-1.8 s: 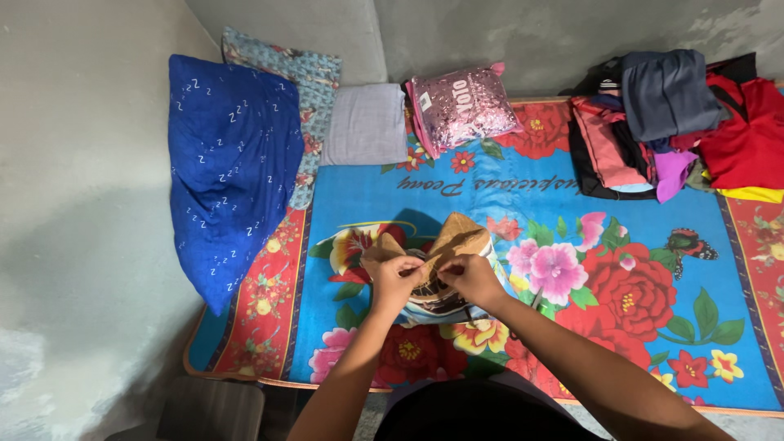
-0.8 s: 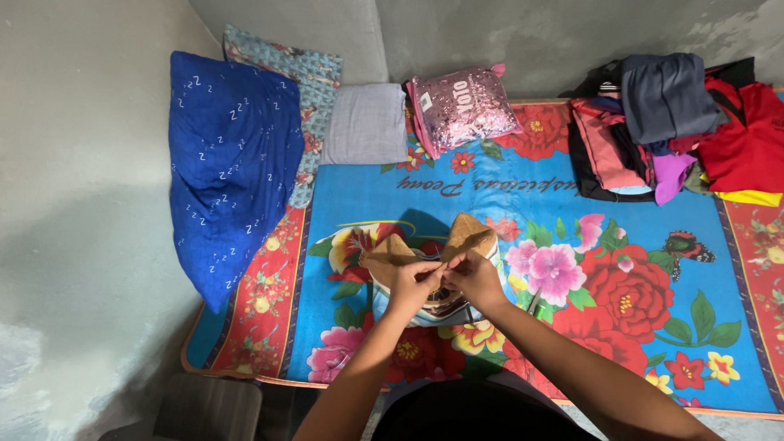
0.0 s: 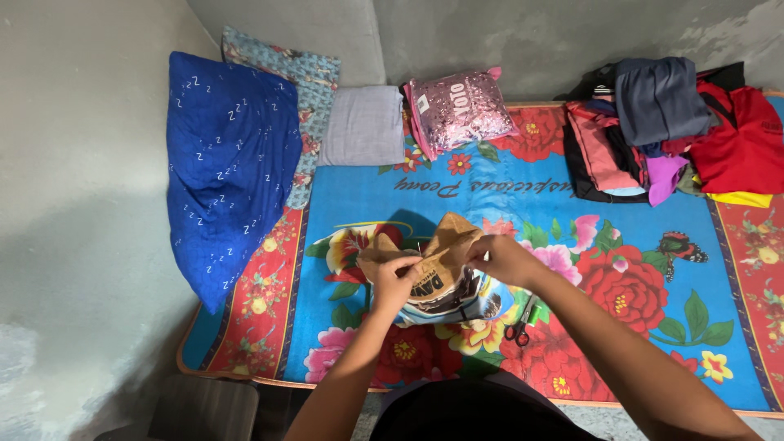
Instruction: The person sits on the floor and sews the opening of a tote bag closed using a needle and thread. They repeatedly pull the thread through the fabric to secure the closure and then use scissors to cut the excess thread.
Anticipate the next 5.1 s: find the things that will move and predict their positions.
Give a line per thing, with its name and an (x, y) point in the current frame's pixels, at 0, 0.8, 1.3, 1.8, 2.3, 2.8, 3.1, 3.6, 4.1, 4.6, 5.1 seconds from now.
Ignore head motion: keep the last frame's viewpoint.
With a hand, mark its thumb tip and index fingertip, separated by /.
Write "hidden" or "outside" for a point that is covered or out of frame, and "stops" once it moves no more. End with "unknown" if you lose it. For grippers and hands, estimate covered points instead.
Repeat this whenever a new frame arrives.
sewing needle with thread: (467, 258) (448, 234) (446, 237) (459, 250) (453, 249) (467, 220) (508, 183) (557, 163) (572, 161) (451, 255) (446, 270)
left hand: (419, 267)/(420, 259) (434, 279)/(437, 270) (432, 276)/(435, 264) (425, 271)/(428, 263) (432, 274)/(436, 265) (436, 280)/(439, 267) (431, 281)/(435, 268) (433, 282)/(437, 269) (426, 278)/(426, 268) (430, 272)/(430, 264) (434, 271)/(432, 263)
right hand: (472, 265)/(467, 261) (451, 242)/(453, 237) (450, 246)/(450, 242) (462, 259)/(457, 257) (462, 253)/(460, 249) (469, 219)/(466, 217) (512, 177)/(513, 177) (564, 150)/(559, 157) (575, 149)/(574, 155) (462, 264)/(461, 256) (452, 279)/(450, 273)

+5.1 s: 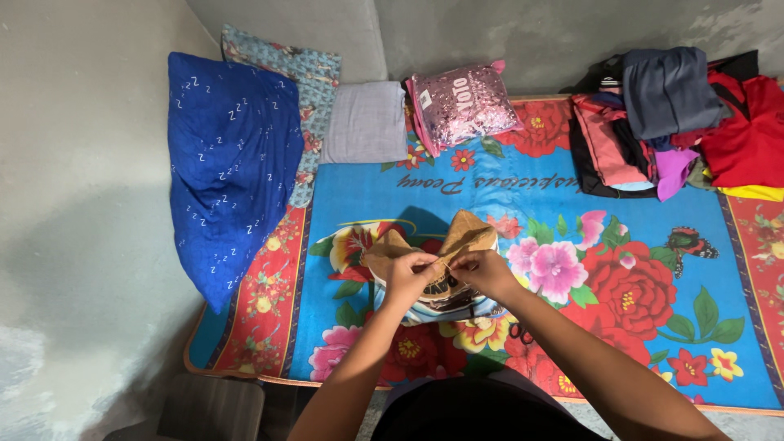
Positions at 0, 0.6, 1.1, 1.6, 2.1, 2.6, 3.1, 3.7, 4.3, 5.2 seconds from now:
sewing needle with thread: (450, 266) (449, 262) (449, 256) (461, 256) (445, 260) (462, 244) (460, 236) (460, 249) (452, 250) (463, 228)
left hand: (438, 266)/(436, 259) (444, 266)/(443, 260) (446, 266)/(446, 260) (434, 259)/(436, 251) (433, 255)/(435, 248) (440, 260)/(443, 252) (441, 264)/(444, 255) (442, 264)/(445, 255) (447, 265)/(449, 257) (450, 277)/(452, 266)
right hand: (456, 275)/(454, 268) (454, 269)/(454, 268) (453, 258)/(461, 256) (468, 267)/(463, 260) (452, 287)/(449, 271) (469, 250)/(465, 245) (462, 243)/(459, 239) (467, 256)/(461, 251) (458, 257)/(458, 249) (466, 233)/(462, 230)

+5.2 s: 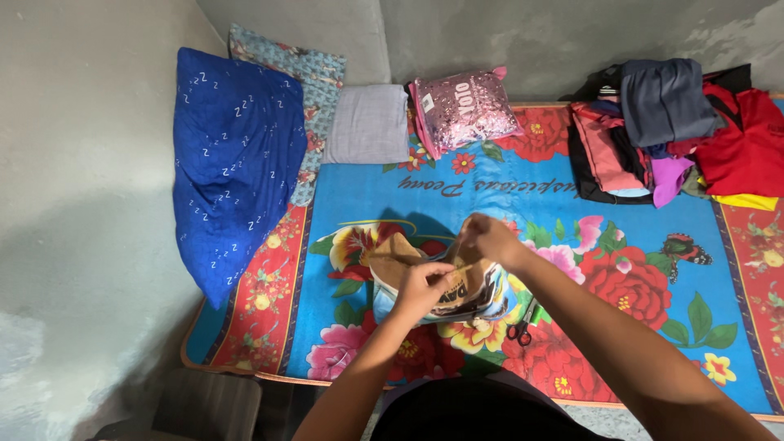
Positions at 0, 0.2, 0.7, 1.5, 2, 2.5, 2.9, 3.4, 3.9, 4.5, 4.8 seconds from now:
black-handled scissors: (523, 325) (523, 325) (523, 325) (523, 325) (523, 325) (523, 325) (528, 324) (528, 321) (517, 325) (544, 257) (526, 239)
sewing needle with thread: (464, 230) (482, 202) (530, 160) (553, 166) (565, 159) hidden hidden hidden hidden hidden hidden
left hand: (451, 278)/(453, 267) (449, 282)/(451, 272) (436, 277)/(439, 266) (440, 269)/(439, 266) (442, 280)/(440, 278) (455, 253)/(455, 255) (473, 249)/(473, 251) (480, 238)/(480, 239) (482, 234)/(481, 238) (440, 223)/(442, 226) (431, 220)/(434, 222)
right hand: (468, 235)/(464, 233) (483, 207)/(480, 203) (533, 151)/(508, 157) (562, 151)/(565, 155) (559, 153)/(558, 156) (531, 265)/(527, 267) (521, 340)/(526, 349) (511, 341)/(530, 343) (502, 339)/(510, 340) (525, 277)/(533, 264) (524, 271)/(529, 253)

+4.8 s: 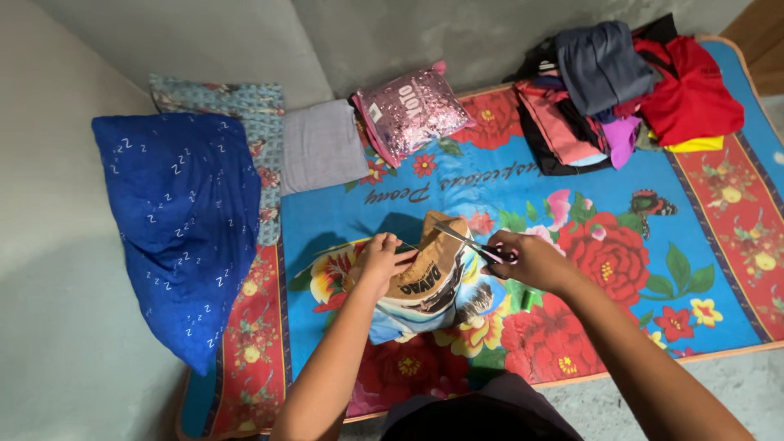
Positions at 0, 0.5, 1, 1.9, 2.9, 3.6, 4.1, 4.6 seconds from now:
black-handled scissors: (475, 247) (465, 258) (453, 265) (449, 263) (539, 267) (544, 307) (550, 293) (550, 293)
left hand: (393, 236)/(397, 236) (398, 238)/(401, 236) (400, 238)/(402, 236) (401, 238)/(404, 236) (473, 232)/(472, 230) (523, 250)/(528, 249) (509, 278)/(511, 283) (522, 276)/(527, 282)
right hand: (489, 271)/(490, 251) (493, 279)/(490, 254) (484, 281)/(481, 258) (479, 276)/(475, 259) (530, 279)/(537, 285) (533, 320)/(537, 326) (532, 255)/(522, 256) (538, 288)/(515, 295)

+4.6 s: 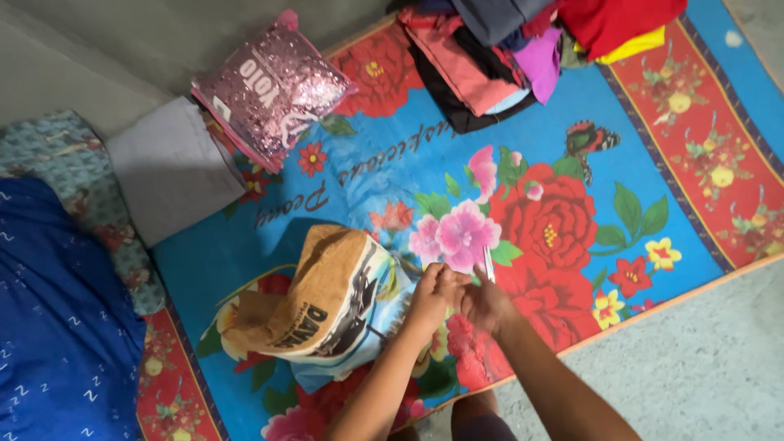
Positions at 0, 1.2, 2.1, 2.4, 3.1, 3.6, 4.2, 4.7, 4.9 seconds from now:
green thread spool: hidden (470, 297) (346, 301) (316, 323) (310, 341) (290, 351) (264, 359) (264, 367) (247, 349)
sewing needle with thread: hidden hidden (392, 323) (355, 343) (321, 351) (319, 340) (286, 389) (297, 343) (282, 380)
left hand: (448, 270)/(455, 273) (478, 302)/(461, 292) (341, 311)/(349, 286) (305, 338)/(322, 312) (302, 359)/(317, 331) (282, 379)/(292, 344) (260, 379)/(249, 356) (254, 396)/(248, 364) (241, 377)/(233, 348)
right hand: (472, 265)/(449, 282) (529, 292)/(524, 289) (407, 326)/(402, 320) (373, 349)/(370, 342) (330, 362)/(334, 343) (330, 352)/(331, 339) (291, 400)/(296, 387) (301, 353)/(302, 347) (286, 387)/(288, 378)

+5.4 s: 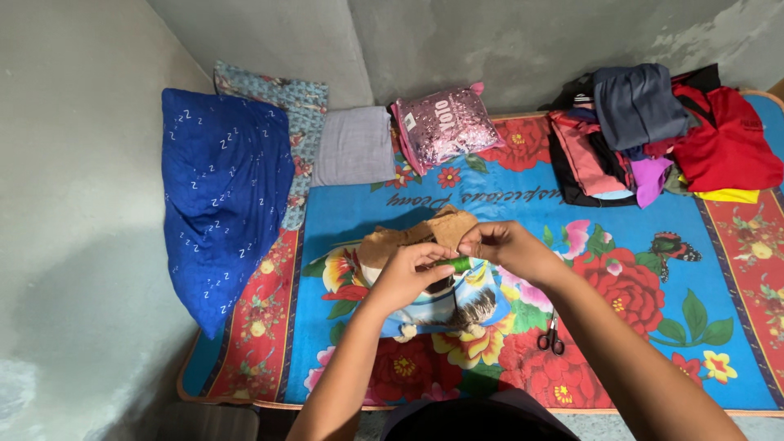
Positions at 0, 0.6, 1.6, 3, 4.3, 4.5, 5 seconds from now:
green thread spool: (457, 265) (442, 235) (433, 236) (445, 250) (524, 319) (533, 327) (510, 303)
sewing needle with thread: (461, 250) (449, 256) (443, 262) hidden hidden hidden hidden
left hand: (451, 271)/(454, 257) (434, 245)/(436, 231) (427, 244)/(426, 233) (439, 257)/(439, 248) (438, 360)/(432, 358) (430, 358)/(426, 357) (385, 346)/(366, 328)
right hand: (464, 248)/(461, 250) (452, 256)/(448, 263) (447, 267)/(446, 265) (453, 238)/(454, 238) (541, 332)/(540, 339) (541, 328)/(539, 335) (494, 325)/(503, 312)

